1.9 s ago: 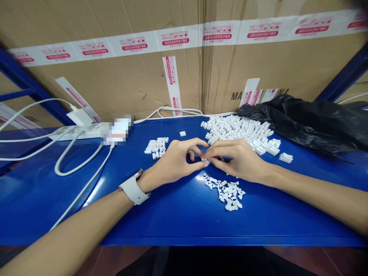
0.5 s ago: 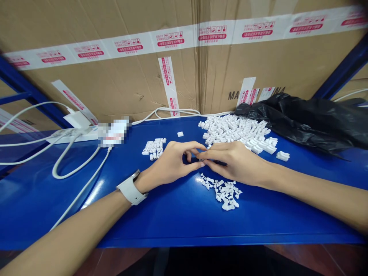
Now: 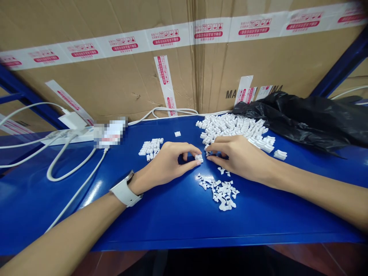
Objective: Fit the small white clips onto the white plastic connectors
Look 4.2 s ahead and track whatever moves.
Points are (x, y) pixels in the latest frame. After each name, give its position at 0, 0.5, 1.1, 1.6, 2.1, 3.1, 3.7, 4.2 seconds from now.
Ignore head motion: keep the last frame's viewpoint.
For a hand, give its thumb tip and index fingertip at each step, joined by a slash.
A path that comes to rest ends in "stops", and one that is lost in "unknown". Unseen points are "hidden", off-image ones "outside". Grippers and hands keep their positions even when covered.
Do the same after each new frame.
right hand: (211, 156)/(208, 156) (214, 160)/(211, 158) (207, 155)/(199, 158) (205, 162)/(202, 166) (205, 163)/(200, 164) (207, 160)/(201, 163) (206, 159)/(202, 163) (205, 162)/(204, 166)

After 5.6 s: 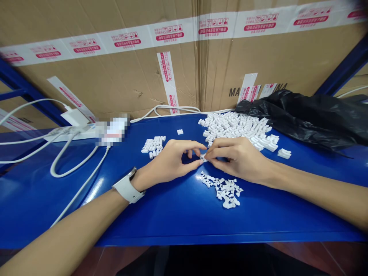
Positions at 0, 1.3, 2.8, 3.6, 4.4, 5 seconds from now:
white plastic connector: (180, 132) (180, 132) (194, 150) (198, 153) (202, 157) (203, 159)
left hand: (203, 161)/(209, 152) (203, 161)/(208, 153) (193, 153)/(198, 153) (196, 156)/(201, 158) (201, 162)/(206, 163) (203, 162)/(209, 140)
right hand: (212, 159)/(206, 162) (212, 158)/(206, 162) (220, 157)/(221, 162) (224, 148)/(222, 150) (220, 143)/(219, 144) (210, 156)/(206, 156)

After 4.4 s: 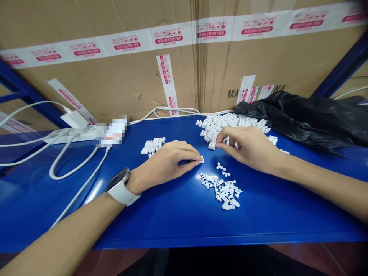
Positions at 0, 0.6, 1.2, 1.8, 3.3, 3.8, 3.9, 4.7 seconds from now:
white plastic connector: (201, 159) (203, 160) (203, 161) (202, 159) (158, 140) hidden hidden hidden
white plastic connector: hidden hidden hidden hidden hidden (173, 142) (179, 145) (203, 161)
small white clip: hidden hidden hidden hidden (213, 168) (211, 167) (211, 167) (205, 159)
left hand: (200, 163)/(205, 164) (202, 163)/(208, 141) (202, 164)/(208, 145) (202, 163)/(207, 157) (168, 136)/(168, 131) (178, 145)/(180, 143) (183, 148)/(187, 145) (203, 167)/(204, 129)
right hand: (219, 145)/(218, 146) (209, 157)/(205, 157) (209, 159)/(202, 163) (220, 164)/(216, 168) (217, 150)/(217, 152) (216, 171)/(211, 168) (216, 171)/(212, 170) (208, 158)/(203, 160)

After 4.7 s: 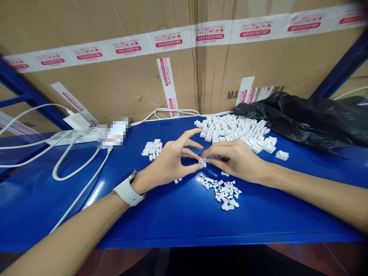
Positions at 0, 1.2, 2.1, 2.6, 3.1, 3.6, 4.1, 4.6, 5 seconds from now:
white plastic connector: (178, 180) (178, 180) (178, 180) (178, 180) (178, 180) (178, 180) (181, 172) (198, 167) (201, 167)
left hand: (203, 167)/(204, 131) (204, 165)/(207, 162) (204, 166)/(205, 162) (204, 167)/(206, 160) (188, 147)/(193, 151) (180, 193)/(186, 173) (183, 182)/(186, 174) (204, 174)/(201, 164) (200, 174)/(206, 159)
right hand: (208, 159)/(203, 160) (223, 173)/(223, 177) (208, 164)/(204, 166) (207, 164)/(204, 168) (216, 160)/(214, 159) (214, 177)/(203, 180) (213, 177)/(207, 181) (210, 160)/(202, 164) (207, 163)/(199, 158)

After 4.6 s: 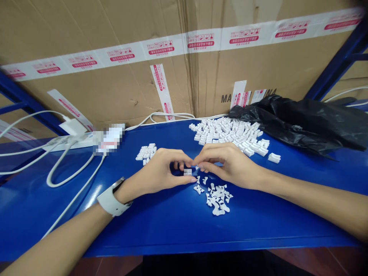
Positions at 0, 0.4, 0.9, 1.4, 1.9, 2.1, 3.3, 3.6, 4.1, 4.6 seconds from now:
left hand: (196, 179)/(193, 169) (192, 179)/(198, 164) (192, 177)/(198, 150) (193, 178)/(199, 153) (193, 174)/(197, 167) stops
right hand: (201, 165)/(193, 169) (198, 168)/(190, 164) (197, 169)/(194, 172) (198, 169)/(194, 173) (203, 188)/(198, 184) (206, 182)/(204, 188) (203, 172)/(195, 175) (198, 167)/(188, 164) (197, 169)/(187, 167) (199, 173)/(190, 170)

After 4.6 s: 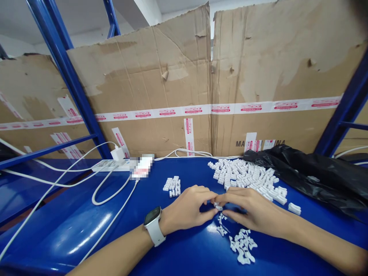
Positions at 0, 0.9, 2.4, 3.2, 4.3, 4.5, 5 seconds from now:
white plastic connector: hidden hidden hidden (210, 196) (215, 207) stops
left hand: (217, 211)/(219, 206) (216, 207)/(223, 204) (177, 173)/(174, 179) (210, 193)/(212, 198) (212, 206)/(217, 192) (216, 206)/(220, 189) (220, 212)/(219, 182)
right hand: (224, 211)/(215, 206) (235, 215)/(234, 222) (242, 203)/(242, 207) (228, 209)/(225, 212) (225, 202)/(218, 203) (221, 203)/(217, 206) (220, 204)/(217, 207)

